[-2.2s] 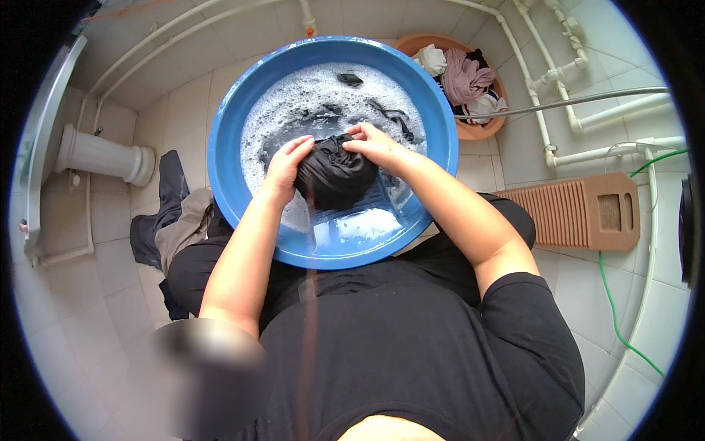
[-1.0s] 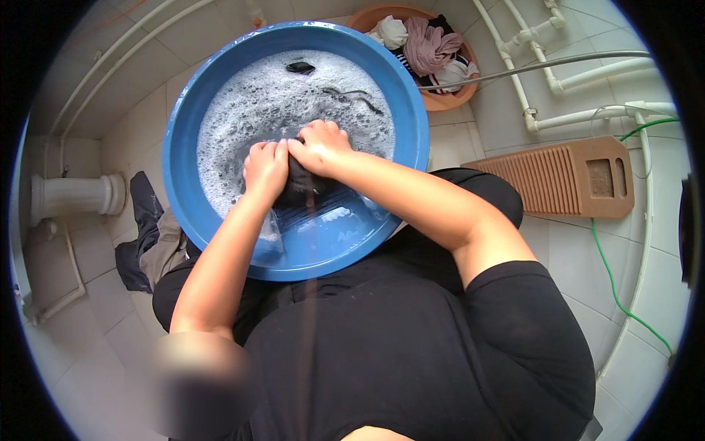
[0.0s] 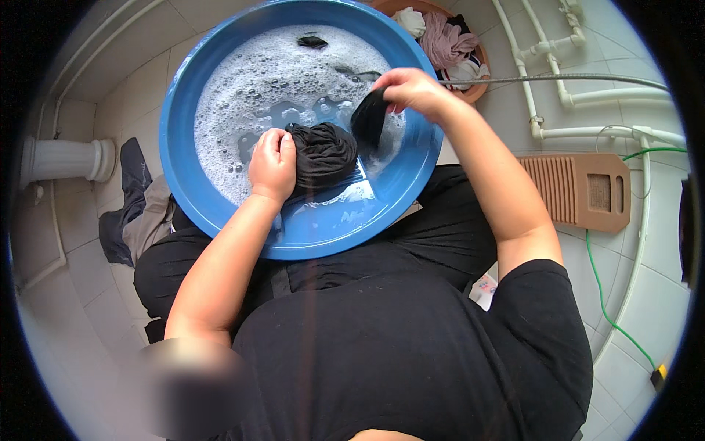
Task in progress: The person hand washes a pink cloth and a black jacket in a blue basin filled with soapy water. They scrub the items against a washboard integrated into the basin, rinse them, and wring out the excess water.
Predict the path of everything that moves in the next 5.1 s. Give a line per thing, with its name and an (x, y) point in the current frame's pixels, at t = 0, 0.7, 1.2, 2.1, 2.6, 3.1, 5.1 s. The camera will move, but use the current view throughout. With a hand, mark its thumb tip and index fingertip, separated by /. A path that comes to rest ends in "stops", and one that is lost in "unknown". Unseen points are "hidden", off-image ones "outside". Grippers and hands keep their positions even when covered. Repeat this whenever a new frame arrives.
dark greenish-black garment: (370, 116) (314, 29) (330, 53) stops
left hand: (289, 136)/(287, 139) (294, 135)/(292, 135) (298, 129)/(292, 130) (307, 155)/(303, 154) (307, 159)/(304, 161) (301, 160)/(298, 160) (296, 140)/(281, 123)

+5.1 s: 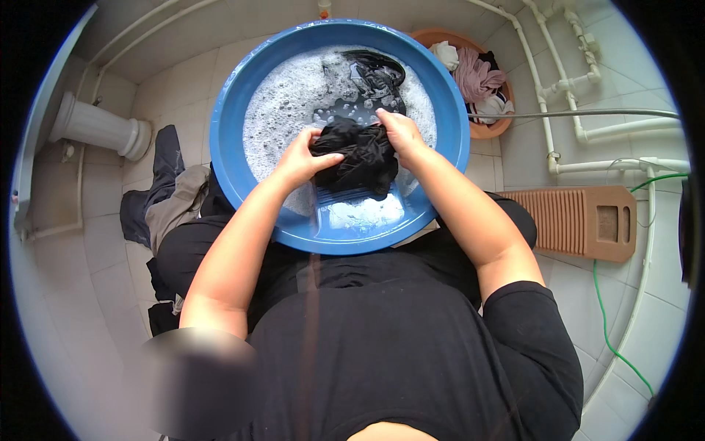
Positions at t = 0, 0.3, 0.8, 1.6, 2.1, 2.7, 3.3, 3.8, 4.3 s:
black jacket: (356, 158) (333, 152) (339, 143) (348, 130) (345, 128) (336, 116) (378, 91) (365, 50) (364, 133)
left hand: (336, 150)/(323, 134) (293, 141)/(275, 134) (281, 138)/(282, 136) (305, 141)/(301, 129) (294, 125)/(286, 125) (312, 151)/(285, 142) (346, 130)/(332, 125) (229, 19)/(241, 15) (302, 130)/(298, 121)
right hand: (379, 110)/(374, 123) (385, 124)/(395, 132) (408, 108)/(399, 106) (410, 120)/(406, 106) (405, 104)/(402, 99) (394, 83)/(386, 84) (471, 65)/(460, 55) (511, 60)/(503, 48) (433, 75)/(439, 66)

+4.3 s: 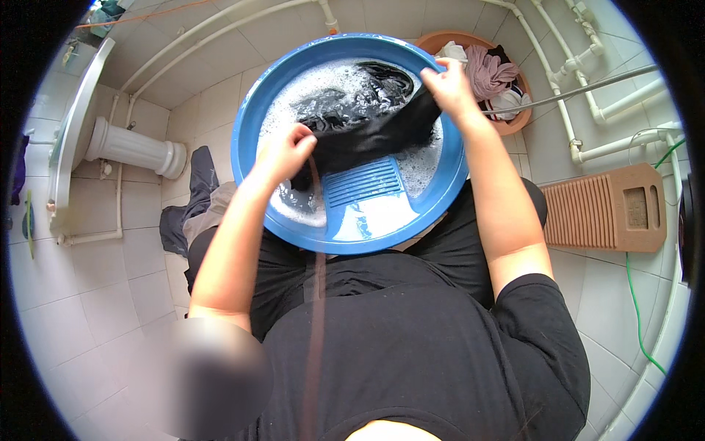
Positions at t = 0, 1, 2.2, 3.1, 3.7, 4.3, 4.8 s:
black jacket: (366, 138) (333, 150) (324, 142) (297, 154) (349, 144) (352, 137) (337, 146)
left hand: (307, 140)/(303, 133) (320, 123)/(364, 135) (312, 129)/(328, 133) (321, 132)/(343, 134) (342, 131)/(362, 136) (335, 160)/(313, 143) (307, 127)/(326, 121)
right hand: (424, 72)/(431, 63) (353, 168)/(336, 138) (351, 137)/(358, 141) (318, 175)/(323, 168) (383, 130)/(391, 129) (381, 133)/(395, 123) (313, 183)/(303, 160)

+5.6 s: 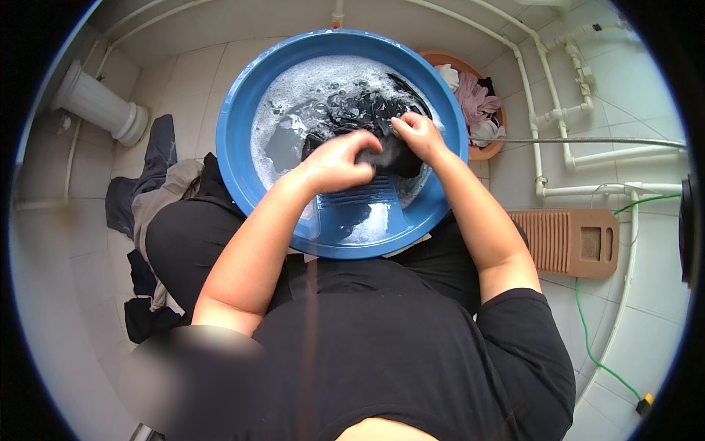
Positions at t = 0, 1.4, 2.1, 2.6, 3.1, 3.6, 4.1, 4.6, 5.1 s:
black jacket: (380, 154) (366, 185) (355, 152) (360, 161) (357, 164) (352, 160) (387, 170) (355, 165) (343, 163)
left hand: (368, 174)/(374, 153) (321, 127)/(338, 132) (302, 145)/(290, 129) (317, 153)/(306, 151) (339, 161)/(332, 166) (313, 122)/(325, 128) (335, 129)/(350, 134) (321, 121)/(334, 124) (307, 116)/(313, 119)
right hand: (391, 123)/(399, 132) (329, 140)/(337, 146) (368, 135)/(380, 128) (406, 136)/(408, 130) (367, 142)/(383, 133) (363, 146)/(372, 136) (337, 147)/(343, 149) (356, 108)/(367, 115) (340, 148)/(345, 128)

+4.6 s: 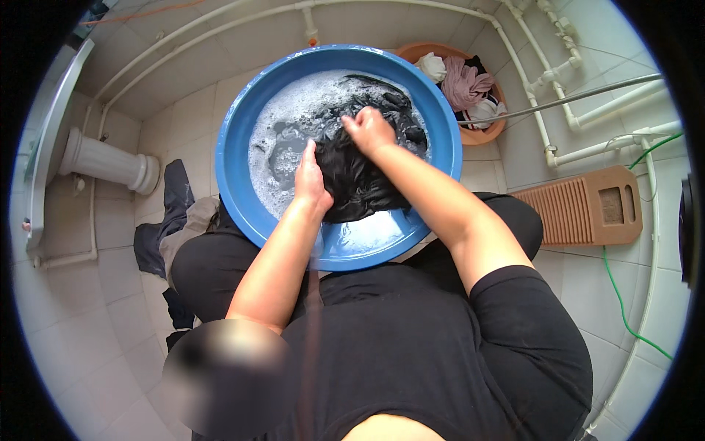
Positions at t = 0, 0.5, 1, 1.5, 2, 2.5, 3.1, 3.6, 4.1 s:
black jacket: (355, 176) (342, 176) (348, 192) (347, 179) (359, 162) (350, 177) (350, 176) (332, 168) (329, 167)
left hand: (311, 141)/(325, 142) (298, 139)/(307, 139) (317, 146)/(335, 149) (298, 146)/(305, 148) (289, 137)/(313, 144) (317, 147)/(314, 158) (335, 168)/(334, 160) (306, 139)/(323, 141) (311, 147)/(321, 158)
right hand: (343, 121)/(357, 125) (336, 163)/(337, 142) (323, 155)/(330, 156) (336, 145)/(353, 135) (304, 187)/(309, 174) (360, 136)/(364, 132) (365, 152)/(385, 138) (312, 207)/(300, 176) (310, 193)/(312, 181)

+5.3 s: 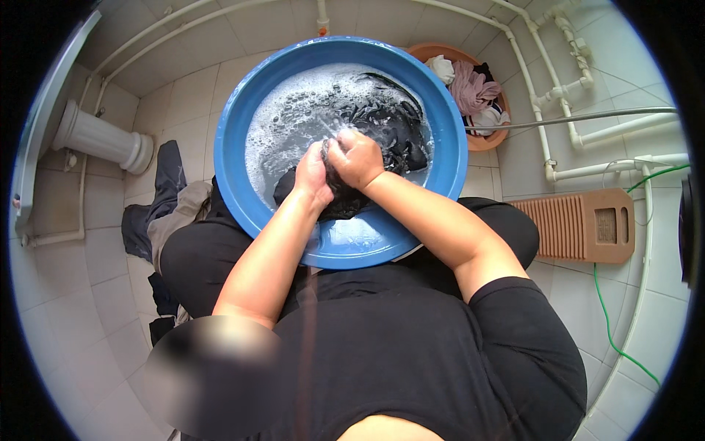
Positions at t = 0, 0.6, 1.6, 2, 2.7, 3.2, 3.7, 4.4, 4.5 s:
black jacket: (339, 187) (319, 145) (304, 143) (305, 144) (327, 140) (306, 145) (317, 141) (310, 146) (315, 147)
left hand: (320, 137)/(333, 139) (278, 135)/(256, 133) (316, 138)/(328, 144) (311, 147)/(328, 147) (310, 151)/(312, 147) (319, 144)/(333, 152) (318, 142)/(341, 144) (304, 143)/(328, 142) (311, 145)/(334, 145)
right hand: (324, 149)/(334, 152) (356, 142)/(368, 140) (307, 214)/(306, 202) (314, 159)/(325, 163) (380, 154)/(386, 143) (313, 196)/(322, 196) (334, 151)/(345, 155) (303, 188)/(312, 186) (299, 193)/(308, 188)

